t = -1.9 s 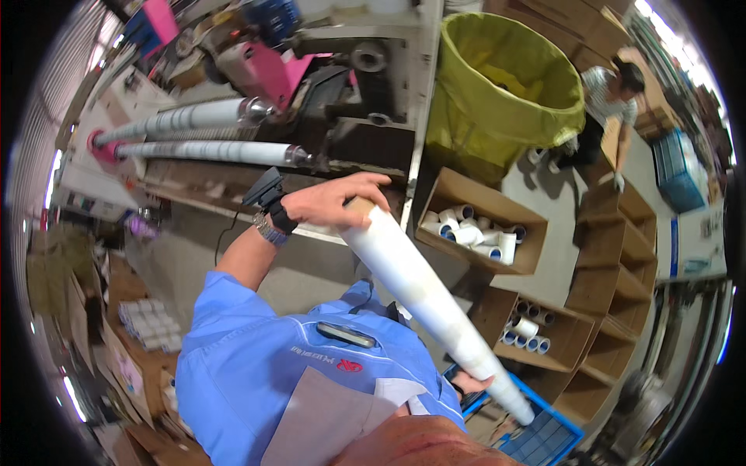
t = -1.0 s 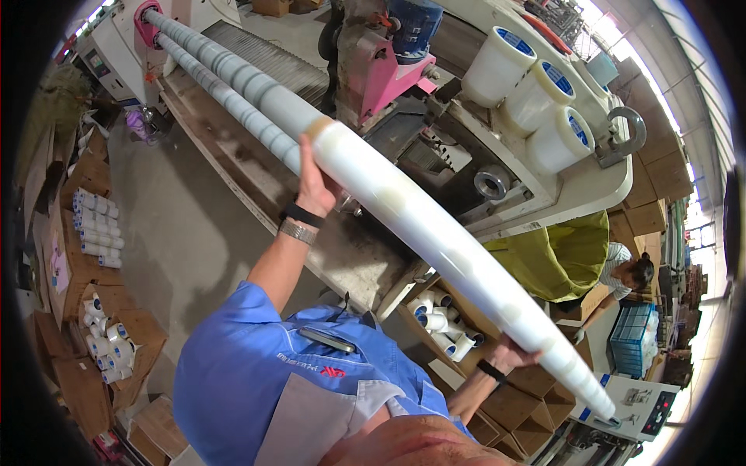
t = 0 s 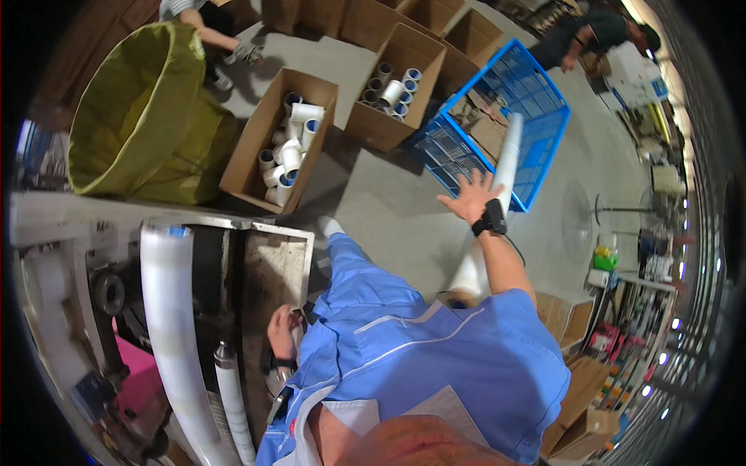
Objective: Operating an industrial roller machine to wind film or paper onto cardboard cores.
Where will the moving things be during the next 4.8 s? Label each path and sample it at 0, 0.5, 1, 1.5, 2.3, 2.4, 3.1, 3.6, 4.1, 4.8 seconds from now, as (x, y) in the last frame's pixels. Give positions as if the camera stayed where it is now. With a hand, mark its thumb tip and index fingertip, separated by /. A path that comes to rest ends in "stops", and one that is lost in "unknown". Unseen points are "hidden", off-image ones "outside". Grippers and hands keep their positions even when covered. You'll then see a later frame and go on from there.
long white film roll: (495, 207) (491, 207) (479, 165) (478, 171) (478, 155) (474, 151) (355, 234) (323, 184) (244, 161) (238, 323)
left hand: (286, 317)/(288, 312) (376, 233)/(376, 208) (430, 196)/(419, 195) (428, 209)/(430, 209) (439, 200)/(427, 176) (426, 200)/(414, 173) (238, 344)/(234, 341) (240, 325)/(243, 302) (237, 361)/(228, 348) (243, 426)/(238, 429)
right hand: (442, 204)/(465, 181) (483, 222)/(471, 221) (463, 168)/(458, 175) (468, 174)/(459, 180) (451, 169)/(442, 170) (451, 168)/(435, 168) (435, 146)/(419, 151) (401, 80)/(384, 81) (256, 138)/(253, 143) (231, 229)/(227, 224)

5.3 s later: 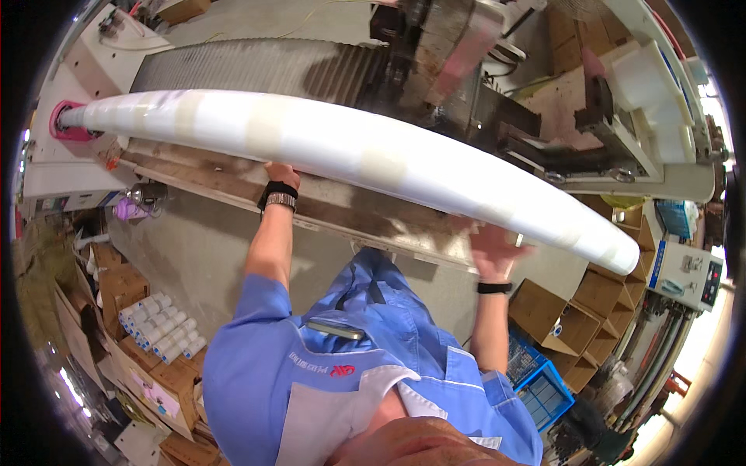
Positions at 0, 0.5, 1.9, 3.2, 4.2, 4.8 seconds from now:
long white film roll: (350, 142) (297, 113) (226, 84) (225, 106) stops
long white film roll: (379, 191) (273, 153) (204, 169) stops
left hand: (274, 145)/(277, 140) (246, 127)/(244, 137) (136, 93)/(127, 103) unknown
right hand: (531, 253)/(495, 206) (611, 258)/(608, 228) (380, 207)/(369, 198) (410, 265)/(407, 259) (349, 315)/(347, 314) (354, 320)/(351, 318)

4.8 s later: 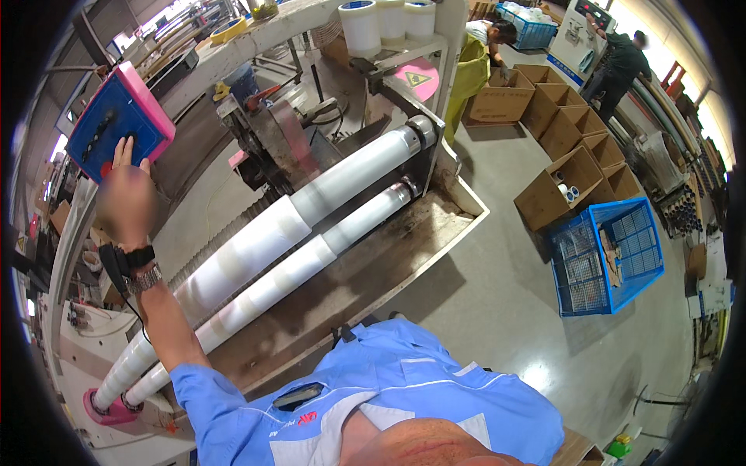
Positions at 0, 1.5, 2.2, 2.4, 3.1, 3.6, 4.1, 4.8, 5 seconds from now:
long white film roll: (212, 284) (193, 304) (190, 304) (195, 292) stops
left hand: (140, 160)/(128, 138) (225, 285)/(206, 262) (234, 258)/(223, 253) (216, 238)/(205, 231) (124, 132)/(123, 135) (115, 147)/(111, 153) (130, 133)/(128, 144) (125, 129)/(121, 137) (103, 121)/(79, 118)
right hand: (442, 352)/(440, 356) (474, 328)/(470, 331) (465, 333)/(462, 331) (464, 329)/(461, 328) (470, 337)/(468, 340) (463, 331)/(459, 334) (466, 337)/(462, 336) (460, 334)/(458, 334) (450, 319)/(449, 324)

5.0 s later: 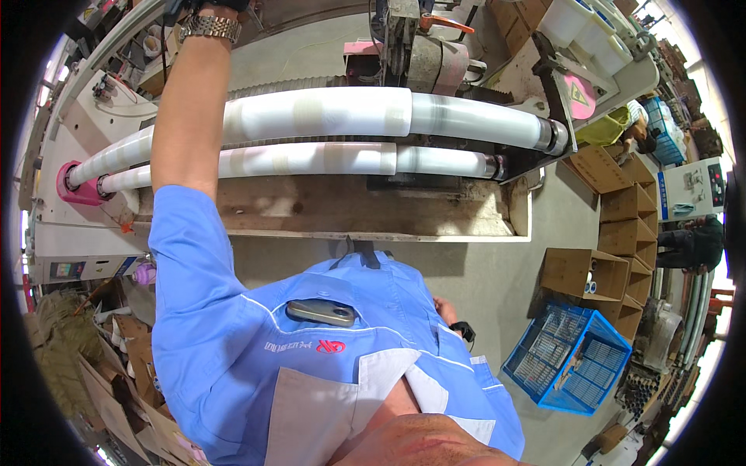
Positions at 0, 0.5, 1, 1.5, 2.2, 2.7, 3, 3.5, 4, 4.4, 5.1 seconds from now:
long white film roll: (251, 161) (251, 161) (251, 161) (255, 163) (258, 175) (257, 177) (257, 168) (273, 152) stops
right hand: (431, 298)/(426, 301) (440, 190)/(443, 181) (405, 176)/(420, 149) (403, 175)/(418, 148) (400, 178)/(417, 150) (399, 176)/(417, 150) (405, 178)/(421, 151) (423, 295)/(423, 297) (412, 308)/(415, 312) (402, 308)/(397, 314) (410, 316)/(401, 321)

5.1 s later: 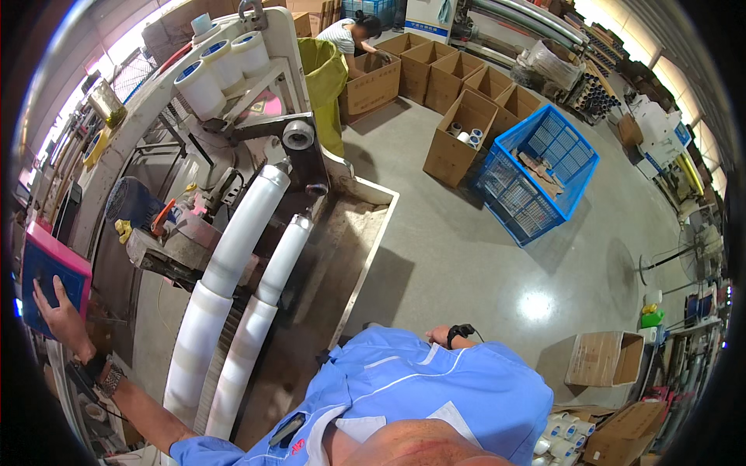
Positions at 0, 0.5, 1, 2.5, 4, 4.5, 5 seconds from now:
left hand: (52, 279)/(34, 278) (52, 277)/(31, 290) (59, 304)/(43, 315) (366, 426)/(364, 424) (360, 422)/(356, 416) (380, 428)/(380, 426) (356, 427)/(357, 424)
right hand: (424, 332)/(427, 341) (424, 327)/(425, 334) (421, 321)/(423, 327) (415, 333)/(417, 334) (430, 335)/(431, 333) (423, 321)/(428, 324) (414, 333)/(414, 333)

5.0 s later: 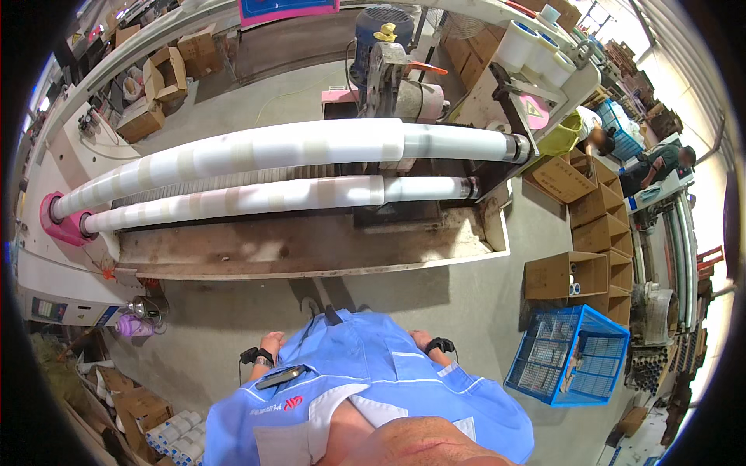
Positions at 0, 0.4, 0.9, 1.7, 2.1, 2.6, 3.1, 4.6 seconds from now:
left hand: (283, 334)/(285, 332) (279, 340)/(282, 340) (276, 340)/(280, 341) (286, 350)/(288, 345) (296, 347)/(298, 345) (279, 321)/(281, 322) (276, 330)/(279, 330) (322, 270)/(325, 278)
right hand: (405, 335)/(403, 336) (396, 340)/(394, 337) (392, 335)/(391, 338) (401, 323)/(399, 327) (449, 237)/(444, 236) (477, 132)/(470, 129) (494, 31)/(493, 28) (459, 41)/(470, 19)

